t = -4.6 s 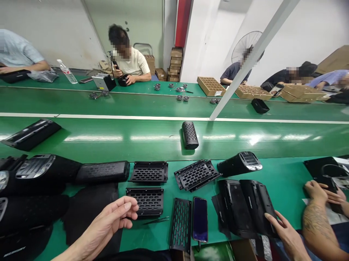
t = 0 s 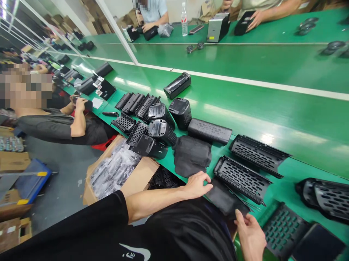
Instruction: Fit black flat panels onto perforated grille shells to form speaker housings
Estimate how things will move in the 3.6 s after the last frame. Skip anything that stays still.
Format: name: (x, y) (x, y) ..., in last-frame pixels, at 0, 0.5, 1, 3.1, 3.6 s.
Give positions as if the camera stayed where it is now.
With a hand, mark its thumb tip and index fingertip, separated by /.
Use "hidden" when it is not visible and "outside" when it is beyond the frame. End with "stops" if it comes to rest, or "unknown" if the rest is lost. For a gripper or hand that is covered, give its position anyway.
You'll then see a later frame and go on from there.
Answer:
black perforated grille shell: (229, 199) (228, 205) (253, 223) (303, 225) (312, 228)
black flat mesh panel: (225, 199) (224, 206) (245, 216) (272, 208) (274, 208)
left hand: (212, 187)/(211, 183) (216, 185)/(213, 180) (227, 188)/(223, 180) (250, 184)/(243, 168) (252, 183)/(245, 169)
right hand: (236, 207)/(241, 213) (246, 210)/(248, 214) (271, 220)/(268, 213) (305, 225)/(308, 217) (313, 228)/(315, 221)

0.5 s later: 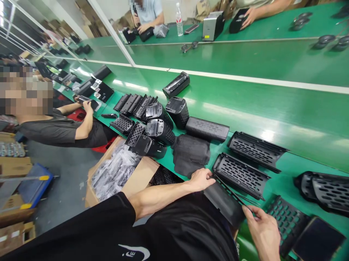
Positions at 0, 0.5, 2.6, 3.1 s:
black perforated grille shell: (226, 201) (248, 216) (295, 215) (303, 217)
black flat mesh panel: (224, 203) (243, 211) (269, 202) (271, 202)
left hand: (215, 182)/(212, 178) (224, 184)/(221, 177) (245, 179)/(240, 164) (248, 178)/(242, 165)
right hand: (245, 206)/(248, 210) (268, 214)/(266, 208) (301, 217)/(305, 210) (309, 220)/(312, 213)

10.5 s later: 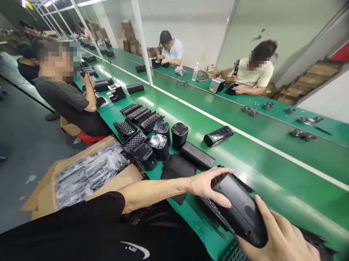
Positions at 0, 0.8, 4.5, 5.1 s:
black speaker housing body: (240, 209) (215, 239) hidden hidden
black perforated grille shell: (222, 216) (224, 233) hidden hidden
black flat mesh panel: hidden hidden (179, 177) (187, 199)
left hand: (228, 210)/(233, 171) (210, 202)/(207, 197) (177, 197)/(176, 198) (187, 204)/(184, 204)

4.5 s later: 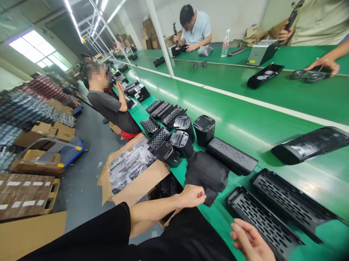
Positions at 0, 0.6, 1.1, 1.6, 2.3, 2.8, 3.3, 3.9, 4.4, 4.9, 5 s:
black perforated grille shell: (263, 221) (263, 221) (263, 221) (263, 221) (258, 223) (266, 227) (276, 235) (275, 237) (274, 238) (275, 238) (277, 240)
black flat mesh panel: (206, 176) (217, 203) (218, 205) (238, 222) (254, 222) (262, 226) (271, 234) (268, 235) (267, 236) (268, 236) (270, 238)
left hand: (204, 198)/(203, 199) (216, 210)/(212, 209) (205, 197)/(207, 196) (236, 213)/(235, 206) (243, 199)/(239, 193) (246, 193)/(241, 193) (251, 193)/(244, 193) (262, 202)/(252, 199) (261, 203)/(254, 201) (261, 203)/(252, 200) (261, 201)/(251, 198)
right hand: (230, 220)/(232, 217) (217, 198)/(215, 196) (231, 209)/(232, 212) (255, 226)/(261, 233) (287, 241)/(292, 251) (298, 244)/(300, 250) (322, 258)/outside (307, 243)/(306, 238) (307, 244)/(305, 240) (303, 241)/(302, 239) (313, 249)/(314, 242)

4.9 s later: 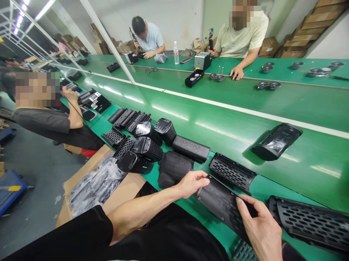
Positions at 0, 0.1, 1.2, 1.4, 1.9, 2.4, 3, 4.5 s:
black perforated grille shell: (224, 205) (225, 206) (227, 206) (227, 207) (224, 206) (224, 206) (227, 208) (239, 209)
black flat mesh panel: (222, 205) (224, 206) (227, 206) (226, 207) (223, 206) (223, 206) (226, 208) (237, 209)
left hand: (211, 182)/(208, 182) (210, 180)/(207, 180) (208, 181)/(205, 179) (208, 181)/(205, 179) (211, 183)/(208, 180) (212, 185)/(210, 183) (210, 182)/(207, 181) (214, 187)/(216, 178)
right hand: (238, 199)/(241, 198) (243, 202)/(246, 197) (252, 213)/(255, 215) (252, 213)/(255, 211) (242, 199)/(241, 197) (242, 203)/(243, 202) (248, 207)/(255, 197) unknown

